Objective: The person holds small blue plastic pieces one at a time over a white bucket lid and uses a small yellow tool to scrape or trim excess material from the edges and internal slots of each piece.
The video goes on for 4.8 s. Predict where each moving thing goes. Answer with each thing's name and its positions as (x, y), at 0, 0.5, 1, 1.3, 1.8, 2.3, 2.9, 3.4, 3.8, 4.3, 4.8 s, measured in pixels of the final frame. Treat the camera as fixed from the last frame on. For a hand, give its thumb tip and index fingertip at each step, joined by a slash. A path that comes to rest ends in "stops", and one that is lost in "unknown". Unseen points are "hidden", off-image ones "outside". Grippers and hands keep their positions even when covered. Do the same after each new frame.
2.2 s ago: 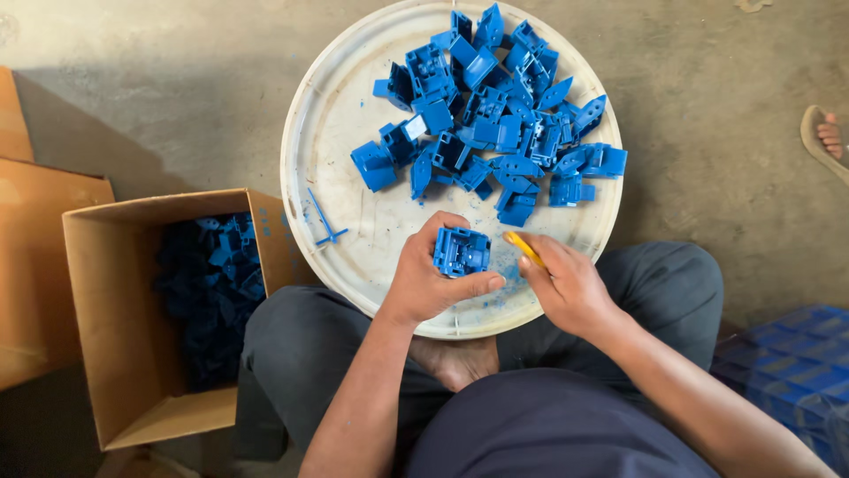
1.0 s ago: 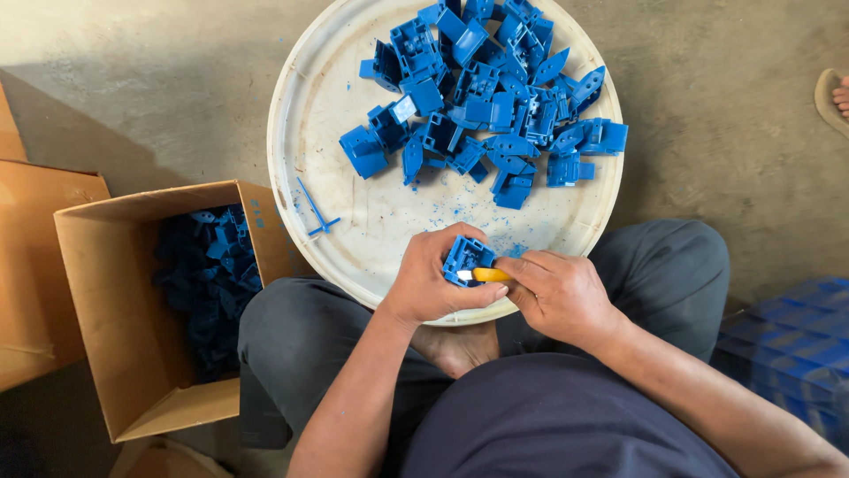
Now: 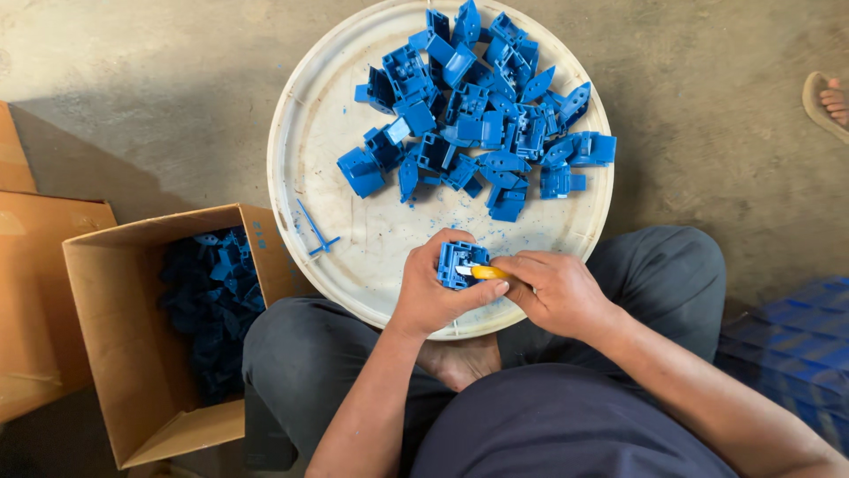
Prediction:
left hand: (502, 287)/(479, 257) (501, 289)/(478, 256) (503, 275)/(469, 244) (502, 277)/(469, 242) (497, 293)/(476, 255) (496, 294)/(477, 257) (494, 291)/(474, 256) (489, 274)/(463, 238) (481, 277)/(471, 248) (479, 280)/(471, 249) (501, 272)/(471, 246)
right hand: (501, 287)/(496, 263) (500, 287)/(493, 263) (500, 279)/(492, 256) (497, 276)/(491, 254) (501, 286)/(495, 266) (502, 287)/(494, 268) (498, 288)/(492, 267) (501, 270)/(496, 261) (501, 273)/(500, 267) (497, 273)/(492, 260) (510, 269)/(488, 238)

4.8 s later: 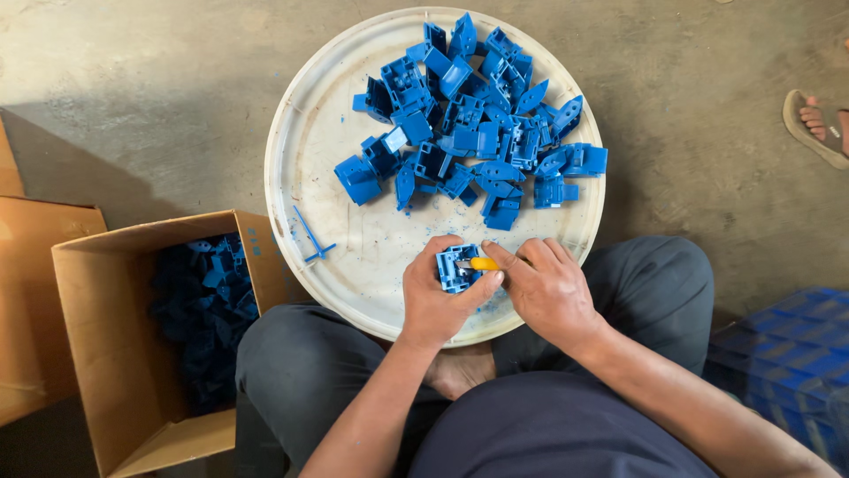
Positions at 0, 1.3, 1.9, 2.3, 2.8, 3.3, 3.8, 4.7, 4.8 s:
yellow utility knife: (487, 264) (482, 275) (486, 267) (486, 262) (490, 268) (489, 268) (489, 283) (500, 287) (501, 285)
left hand: (499, 278)/(469, 251) (500, 283)/(470, 255) (497, 278)/(467, 247) (501, 276)/(463, 243) (500, 281)/(470, 249) (495, 282)/(471, 252) (490, 298)/(475, 260) (490, 308)/(475, 261) (492, 309)/(475, 261)
right hand: (507, 274)/(487, 243) (500, 285)/(490, 279) (501, 279)/(492, 260) (501, 276)/(490, 263) (505, 280)/(493, 260) (504, 279)/(491, 257) (499, 292)/(492, 283) (504, 295)/(497, 281) (507, 292)/(500, 279)

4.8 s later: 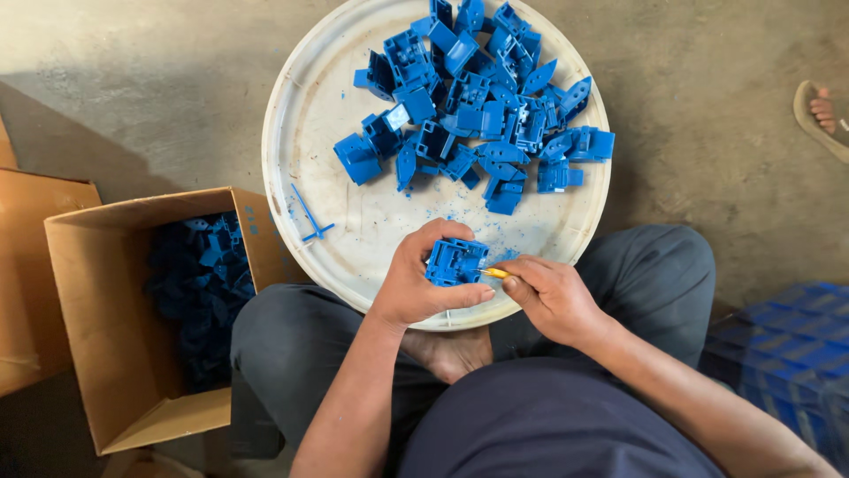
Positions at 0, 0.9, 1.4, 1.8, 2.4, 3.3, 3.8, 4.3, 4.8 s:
blue plastic housing piece: (455, 263) (462, 274) (462, 273) (462, 263) (462, 264) (465, 261) (465, 261) (462, 260) (449, 239)
yellow utility knife: (497, 274) (493, 282) (490, 283) (491, 271) (511, 259) (494, 267) (494, 265) (508, 260) (520, 245)
left hand: (488, 296)/(472, 248) (484, 307)/(480, 261) (488, 301)/(478, 259) (495, 288)/(478, 249) (500, 301)/(474, 241) (506, 292)/(472, 238) (505, 292)/(472, 239) (501, 276)/(462, 235) (497, 259)/(451, 220)
right hand: (503, 281)/(496, 268) (495, 292)/(495, 268) (496, 290)/(491, 270) (500, 285)/(495, 263) (515, 266)/(505, 261) (509, 279)/(499, 260) (505, 275)/(500, 260) (515, 265)/(512, 266) (529, 255)/(516, 260)

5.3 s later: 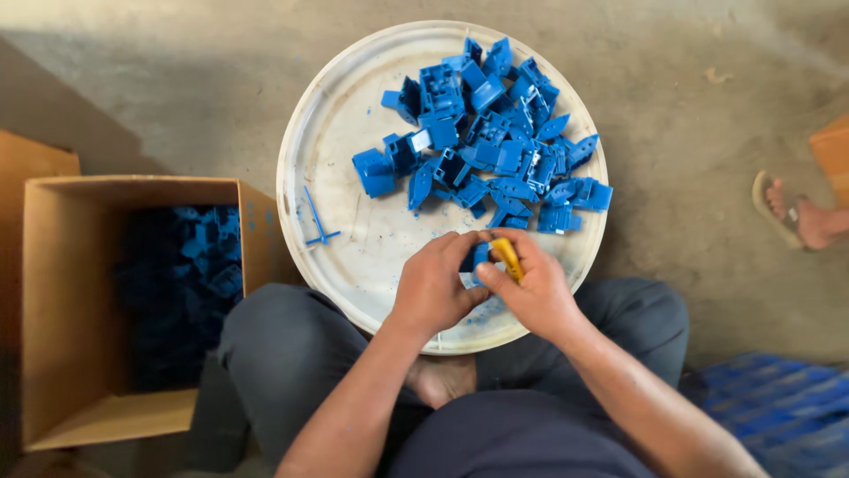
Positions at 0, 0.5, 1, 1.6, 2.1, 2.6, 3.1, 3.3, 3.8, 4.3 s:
blue plastic housing piece: (475, 259) (462, 259) (456, 256) (455, 259) (453, 251) (459, 261) (448, 252) (447, 251) (468, 268) (468, 273)
yellow utility knife: (508, 259) (507, 264) (506, 263) (497, 265) (512, 264) (506, 265) (479, 310) (523, 263) (508, 269) (510, 270)
left hand: (486, 292)/(480, 238) (455, 233)/(460, 221) (438, 215)/(451, 232) (426, 213)/(440, 238) (431, 220)/(444, 224) (456, 245)/(455, 239) (441, 232)/(440, 227) (413, 212)/(443, 219) (447, 225)/(464, 236) (451, 225)/(468, 238)
right hand: (487, 271)/(492, 236) (490, 272)/(489, 256) (514, 273)/(505, 250) (499, 269)/(500, 255) (518, 270)/(510, 257) (509, 268)/(504, 261) (487, 309)/(478, 303) (524, 271)/(512, 255) (469, 287)/(498, 267) (473, 287)/(506, 271)

